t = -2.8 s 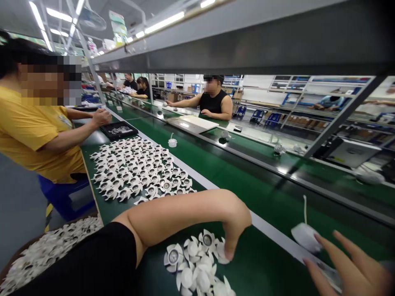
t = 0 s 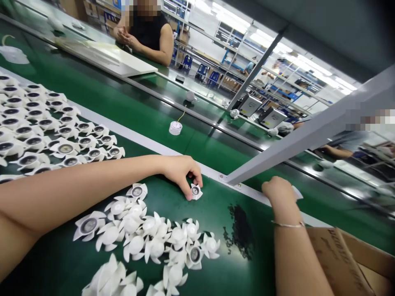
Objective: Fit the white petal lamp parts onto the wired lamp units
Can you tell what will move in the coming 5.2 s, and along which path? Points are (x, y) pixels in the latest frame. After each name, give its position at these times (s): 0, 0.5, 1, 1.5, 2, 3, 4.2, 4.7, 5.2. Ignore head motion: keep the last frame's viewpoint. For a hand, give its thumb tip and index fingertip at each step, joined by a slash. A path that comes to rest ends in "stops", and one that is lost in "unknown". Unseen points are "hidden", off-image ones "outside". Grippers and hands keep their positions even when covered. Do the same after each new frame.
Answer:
white wired lamp unit: (296, 193) (273, 195) (223, 197) (190, 196) (196, 196) (120, 115) stops
white petal lamp part: (137, 192) (137, 192) (137, 192) (137, 192) (137, 192) (137, 192) (140, 196) (191, 194) (192, 193)
left hand: (190, 201)/(201, 189) (191, 199)/(202, 188) (190, 206)/(212, 183) (195, 196)/(200, 183) (200, 196)/(197, 184) (147, 198)/(167, 176) (141, 197)/(163, 177) (190, 193)/(195, 186) (188, 200)/(191, 189)
right hand: (270, 186)/(267, 187) (283, 173)/(282, 173) (238, 174)/(237, 165) (202, 173)/(198, 169) (207, 178)/(207, 177) (231, 213)/(230, 221) (228, 213)/(228, 219) (204, 196)/(204, 201) (195, 193)/(195, 192)

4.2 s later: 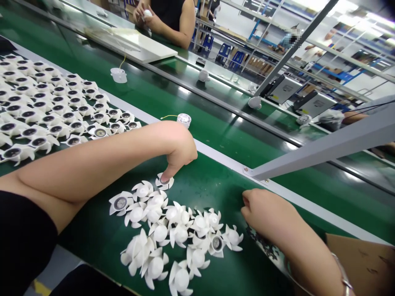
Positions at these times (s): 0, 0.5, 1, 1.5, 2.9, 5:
white petal lamp part: (164, 181) (213, 184) (213, 183) (215, 178) (220, 178) (217, 174)
left hand: (166, 181)/(186, 165) (213, 183)/(217, 176) (210, 190)/(212, 179) (209, 187)/(214, 180) (217, 185)/(218, 177) (217, 184)/(218, 174)
right hand: (253, 208)/(252, 214) (228, 187)/(228, 193) (216, 183)/(217, 183) (227, 192)/(219, 196) (295, 170)/(288, 167) unknown

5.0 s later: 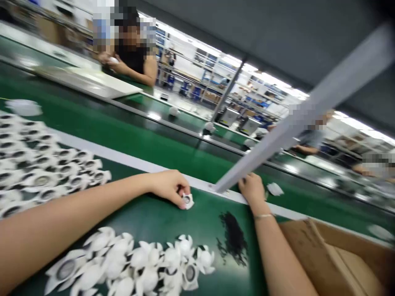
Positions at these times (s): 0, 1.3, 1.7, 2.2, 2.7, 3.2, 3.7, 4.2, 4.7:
white wired lamp unit: (275, 189) (387, 171) (203, 183) (188, 201) (205, 169) (146, 139) stops
white petal lamp part: (184, 246) (184, 246) (184, 246) (184, 246) (184, 246) (191, 249) (191, 222) (186, 213) (190, 210)
left hand: (187, 210)/(189, 199) (190, 206)/(189, 198) (185, 212)/(188, 194) (194, 197)/(195, 188) (201, 174)/(185, 175) (193, 255)/(196, 239) (188, 231)/(198, 225) (187, 227)/(192, 206) (186, 222)/(205, 194)

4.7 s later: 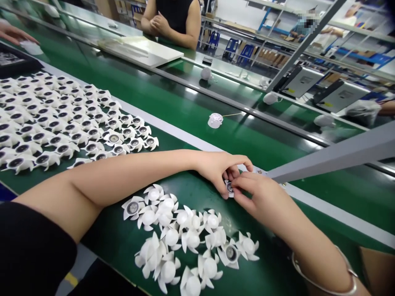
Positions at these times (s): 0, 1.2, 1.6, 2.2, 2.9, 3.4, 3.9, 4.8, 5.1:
white wired lamp unit: hidden hidden outside outside outside outside (391, 164) (233, 169) (248, 145)
white petal lamp part: (230, 188) (231, 188) (236, 170) (239, 168) (236, 165) (236, 166) (233, 170) hidden hidden
left hand: (226, 200)/(253, 176) (227, 199)/(241, 183) (236, 179)/(241, 178) (237, 176)/(242, 172) (236, 174)/(252, 155) (235, 174)/(253, 154) (243, 165)/(250, 142) (239, 165)/(238, 154) (243, 140)/(230, 143)
right hand: (236, 188)/(234, 193) (278, 195)/(273, 198) (323, 172)/(321, 169) (312, 171)/(312, 168) (326, 178)/(369, 188) (333, 189)/(335, 186) (374, 168)/outside (239, 175)/(238, 175) (260, 169)/(266, 150)

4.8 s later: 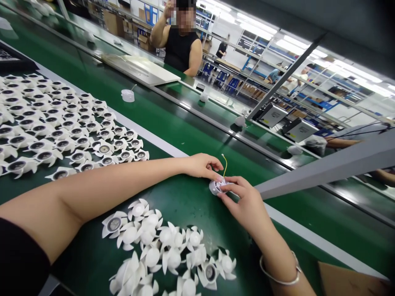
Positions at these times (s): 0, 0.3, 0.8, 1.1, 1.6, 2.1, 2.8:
white wired lamp unit: (217, 187) (230, 166) stops
white petal lamp part: (194, 238) (194, 238) (197, 239) (211, 214) (212, 199) (208, 201) (217, 200)
left hand: (222, 183)/(222, 173) (226, 161)/(215, 163) (194, 245)/(200, 245) (207, 219)/(210, 221) (212, 211)/(222, 205) (208, 209)/(219, 196) (211, 212)/(228, 200)
right hand: (222, 193)/(220, 192) (239, 189)/(244, 172) (258, 248)/(259, 253) (253, 244)/(247, 248) (248, 236)/(248, 239) (256, 244)/(253, 253) (238, 218)/(240, 223)

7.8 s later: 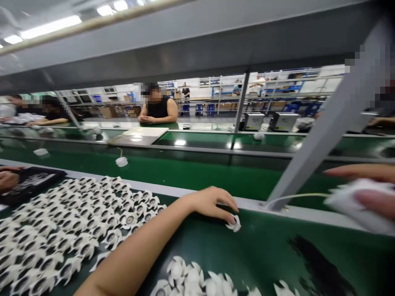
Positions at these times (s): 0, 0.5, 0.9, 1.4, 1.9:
white wired lamp unit: hidden (236, 208) (235, 216) (233, 217) (250, 190)
left hand: (235, 223)/(241, 216) (230, 193)/(228, 191) (232, 199)/(229, 198) (236, 214)/(225, 208) outside

